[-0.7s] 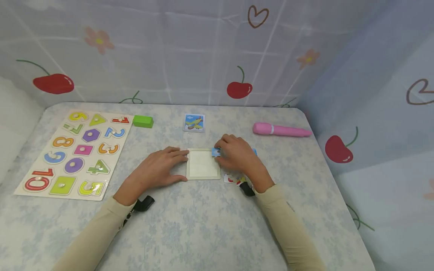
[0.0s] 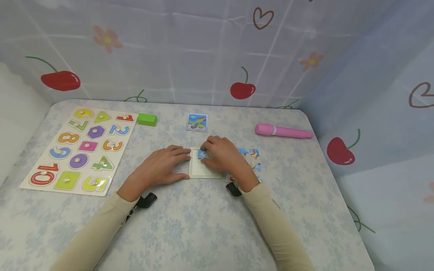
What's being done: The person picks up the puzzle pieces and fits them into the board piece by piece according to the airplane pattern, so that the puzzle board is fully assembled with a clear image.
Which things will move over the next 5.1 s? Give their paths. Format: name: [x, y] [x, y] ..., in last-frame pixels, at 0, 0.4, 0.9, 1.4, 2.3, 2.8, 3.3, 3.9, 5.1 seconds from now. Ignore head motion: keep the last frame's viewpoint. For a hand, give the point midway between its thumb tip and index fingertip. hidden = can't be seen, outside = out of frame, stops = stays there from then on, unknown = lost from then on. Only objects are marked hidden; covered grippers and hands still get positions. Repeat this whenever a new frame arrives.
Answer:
blue sky edge puzzle piece: [242, 151] [242, 151] [242, 151] [242, 151] [242, 151] [242, 151] [242, 150] [243, 151] [223, 151]
right hand: [204, 156] [200, 157] [198, 157] [199, 157] [222, 150] [234, 149] [244, 150] [245, 152] [225, 153]

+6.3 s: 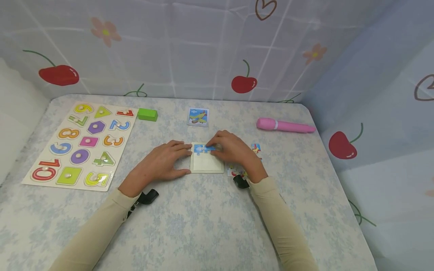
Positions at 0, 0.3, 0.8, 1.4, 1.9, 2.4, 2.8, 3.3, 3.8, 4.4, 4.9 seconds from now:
red airplane tail puzzle piece: [256, 148] [256, 148] [256, 148] [256, 148] [256, 148] [256, 148] [256, 148] [257, 147] [257, 147] [254, 147] [247, 148]
right hand: [211, 151] [210, 151] [209, 151] [219, 147] [231, 145] [241, 146] [248, 147] [254, 148] [258, 149] [255, 149] [247, 149]

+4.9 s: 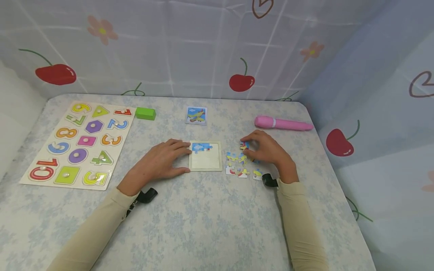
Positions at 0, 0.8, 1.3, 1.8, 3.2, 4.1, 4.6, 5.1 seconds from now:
red airplane tail puzzle piece: [245, 146] [231, 143] [224, 145] [217, 147] stops
right hand: [245, 147] [231, 145] [224, 148] [218, 149] [218, 150] [234, 156] [234, 157] [231, 156]

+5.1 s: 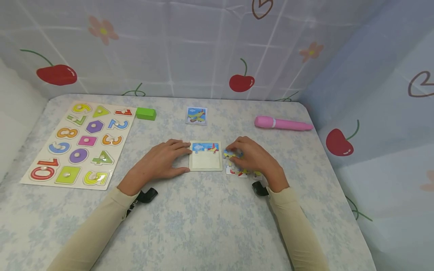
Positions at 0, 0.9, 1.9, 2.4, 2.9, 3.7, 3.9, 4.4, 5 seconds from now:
airplane nose puzzle piece: [229, 154] [211, 152] [198, 155] stops
right hand: [231, 156] [215, 152] [201, 156] [200, 157] [200, 156] [224, 149] [231, 149] [241, 153] [243, 160]

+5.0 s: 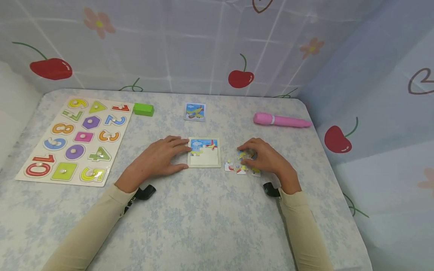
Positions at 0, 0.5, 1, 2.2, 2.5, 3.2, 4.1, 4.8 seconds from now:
yellow airplane body puzzle piece: [243, 156] [242, 155] [235, 152] [213, 151] [209, 151] [205, 152] stops
right hand: [242, 157] [241, 158] [235, 155] [213, 153] [209, 155] [205, 154] [207, 153] [232, 150]

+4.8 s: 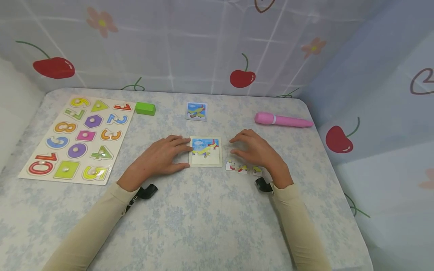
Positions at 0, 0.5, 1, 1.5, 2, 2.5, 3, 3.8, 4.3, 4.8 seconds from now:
blue and white edge puzzle piece: hidden hidden [256, 155] [256, 155] [249, 152] [234, 149] [220, 146] [216, 151] stops
right hand: [233, 149] [248, 151] [257, 155] [259, 156] [252, 154] [238, 151] [225, 148] [216, 152] stops

